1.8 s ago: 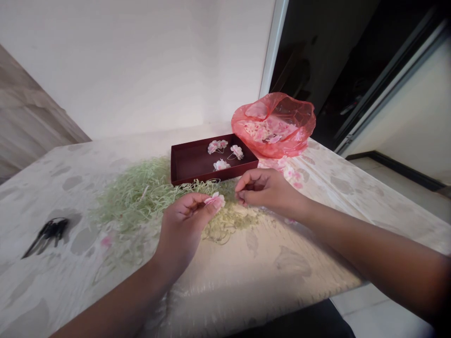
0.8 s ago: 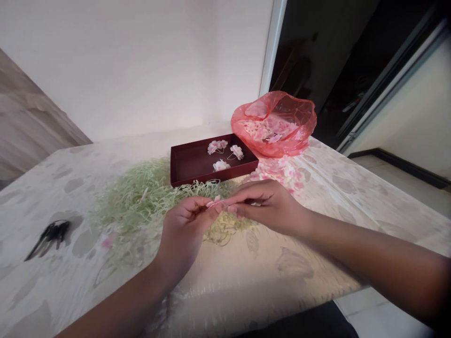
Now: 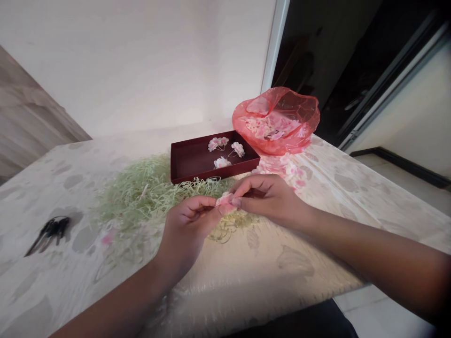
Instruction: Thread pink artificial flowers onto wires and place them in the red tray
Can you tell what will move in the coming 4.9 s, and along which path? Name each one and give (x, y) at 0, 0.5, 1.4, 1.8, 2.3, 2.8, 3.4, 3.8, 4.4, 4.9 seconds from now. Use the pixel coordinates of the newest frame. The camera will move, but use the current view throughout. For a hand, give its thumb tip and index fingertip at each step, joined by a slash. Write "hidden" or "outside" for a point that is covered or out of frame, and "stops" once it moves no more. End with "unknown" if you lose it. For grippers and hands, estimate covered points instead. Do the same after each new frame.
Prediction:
pink artificial flower: (226, 202) (225, 203) (226, 202) (228, 202) (226, 202) (226, 205) (236, 191) (234, 194) (230, 199) (230, 200)
left hand: (230, 210)/(224, 209) (230, 208)/(224, 212) (230, 209)/(227, 211) (230, 209)/(227, 211) (228, 209)/(226, 211) (226, 205)/(226, 204) (227, 221)/(228, 216) (225, 218)/(231, 216) (219, 201)/(221, 203) (222, 204)/(224, 211)
right hand: (233, 204)/(235, 203) (230, 209)/(233, 208) (230, 211)/(236, 208) (231, 210)/(237, 209) (230, 213)/(235, 210) (228, 212)/(226, 206) (233, 191)/(235, 198) (231, 198)/(234, 201) (228, 204)/(232, 207) (227, 205)/(234, 210)

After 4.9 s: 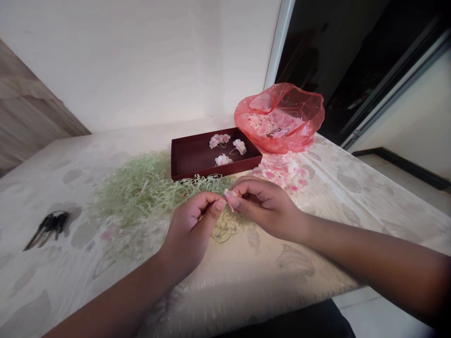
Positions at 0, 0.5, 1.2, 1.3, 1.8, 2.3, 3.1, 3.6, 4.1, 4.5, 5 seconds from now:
pink artificial flower: (231, 198) (232, 200) (231, 204) (230, 205) (230, 206) (241, 194) (254, 233) stops
thin green wire stem: (224, 196) (225, 200) (225, 204) (224, 204) (226, 206) (233, 202) (242, 226) stops
left hand: (223, 202)/(225, 209) (225, 203)/(224, 213) (225, 205)/(225, 216) (224, 206)/(224, 219) (223, 211)/(225, 218) (223, 210)/(229, 208) (249, 251)/(242, 248) (246, 238)/(242, 243) (247, 253)/(246, 248) (245, 247)/(244, 247) (245, 246)/(245, 247)
right hand: (229, 203)/(235, 208) (232, 205)/(235, 209) (232, 208)/(235, 212) (232, 209)/(234, 213) (231, 209)/(234, 213) (235, 188)/(246, 203) (245, 180)/(245, 183) (245, 179)/(241, 178) (249, 173)/(250, 171) (252, 179)/(251, 179) (263, 191)/(259, 197)

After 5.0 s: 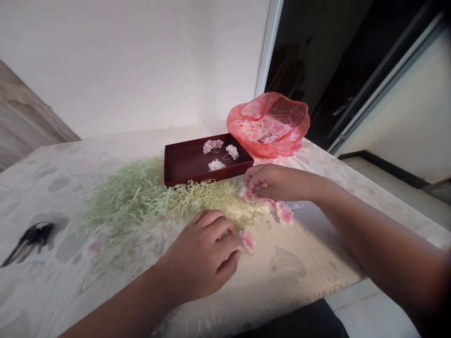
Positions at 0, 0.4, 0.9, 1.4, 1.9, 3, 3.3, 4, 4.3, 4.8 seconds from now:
pale pink artificial flower: (246, 192) (243, 180) (230, 194) (219, 203) (227, 210) (214, 200) (214, 200) (219, 202) stops
pink and white artificial flower: hidden hidden hidden (236, 204) (231, 207) (225, 194) (232, 188) hidden hidden hidden
left hand: (238, 251)/(239, 253) (238, 250)/(237, 252) (224, 217)/(221, 199) (217, 206)/(215, 211) (221, 212)/(222, 220) (214, 202)/(215, 204) (212, 202)/(213, 204) (219, 205)/(219, 205) (222, 209)/(220, 213) (222, 209)/(221, 214)
right hand: (255, 195)/(252, 202) (251, 190)/(249, 193) (235, 210)/(234, 208) (230, 193)/(233, 190) (226, 196)/(230, 192) (229, 193)/(231, 190) (237, 183)/(240, 185) (223, 202)/(225, 199) (224, 207)/(225, 203) (222, 211)/(226, 208)

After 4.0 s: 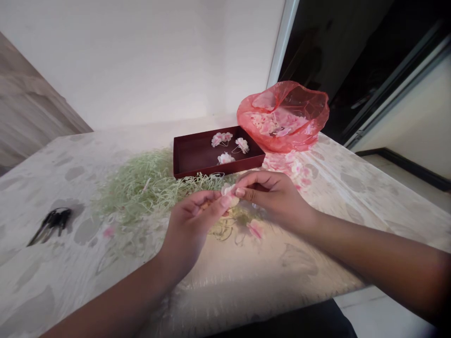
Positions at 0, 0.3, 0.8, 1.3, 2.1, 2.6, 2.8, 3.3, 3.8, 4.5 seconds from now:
pink artificial flower: (256, 229) (256, 229) (256, 229) (256, 229) (256, 229) (256, 229) (256, 229) (256, 229) (231, 198) (220, 189)
thin green wire stem: (245, 223) (245, 223) (245, 223) (245, 223) (245, 223) (253, 234) (256, 239) (263, 249) hidden hidden
pale pink artificial flower: (229, 194) (228, 196) (229, 197) (230, 199) (231, 201) (239, 202) (237, 200) (241, 191) (243, 193) (237, 206)
left hand: (230, 197)/(229, 197) (232, 201)/(230, 205) (232, 202)/(230, 207) (233, 203)/(231, 207) (230, 202)/(231, 210) (228, 212)/(232, 209) (225, 208)/(228, 209) (261, 261)/(262, 254) (228, 208)/(226, 223) (223, 194)/(223, 210)
right hand: (234, 194)/(235, 191) (235, 200)/(236, 196) (233, 204)/(236, 201) (235, 202)/(236, 204) (235, 201)/(235, 200) (230, 219)/(233, 214) (232, 210)/(235, 207) (240, 193)/(241, 195) (241, 200)/(240, 198) (236, 211)/(235, 208)

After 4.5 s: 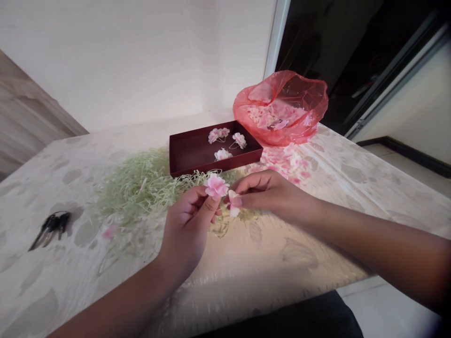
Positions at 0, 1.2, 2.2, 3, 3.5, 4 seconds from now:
pink artificial flower: (216, 187) hidden (231, 219) (226, 209) (247, 245) (263, 253)
thin green wire stem: hidden (230, 197) (230, 205) (232, 194) (245, 219) (256, 231)
pale pink artificial flower: (234, 203) (239, 194) (236, 205) (242, 191) (261, 219) (259, 232)
left hand: (219, 192)/(220, 207) (227, 201)/(229, 205) (229, 209)/(232, 218) (226, 206)/(226, 197) (231, 210)/(236, 214) (246, 232)/(250, 235)
right hand: (232, 208)/(232, 205) (236, 193)/(238, 198) (231, 205)/(235, 212) (236, 187)/(244, 197) (251, 191)/(248, 194) (249, 203)/(249, 207)

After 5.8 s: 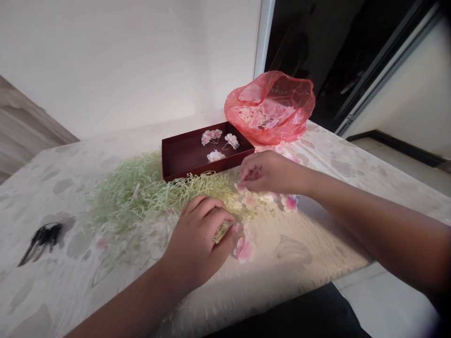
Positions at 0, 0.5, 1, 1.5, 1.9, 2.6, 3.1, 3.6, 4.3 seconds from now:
pink and white artificial flower: (249, 200) (249, 200) (249, 200) (249, 200) (247, 199) (244, 203) (247, 206) (247, 206) (243, 187)
left hand: (234, 225)/(236, 224) (233, 226)/(236, 225) (234, 226)/(236, 226) (235, 226)/(236, 226) (234, 226)/(236, 226) (234, 226)/(236, 226) (235, 226)/(236, 227) (234, 226)/(235, 227) (248, 247)/(256, 227)
right hand: (242, 187)/(244, 186) (248, 185)/(250, 184) (239, 183)/(243, 184) (257, 198)/(255, 204) (257, 195)/(255, 200) (253, 201)/(255, 204) (257, 206)/(259, 211) (259, 205)/(261, 213) (249, 184)/(254, 182)

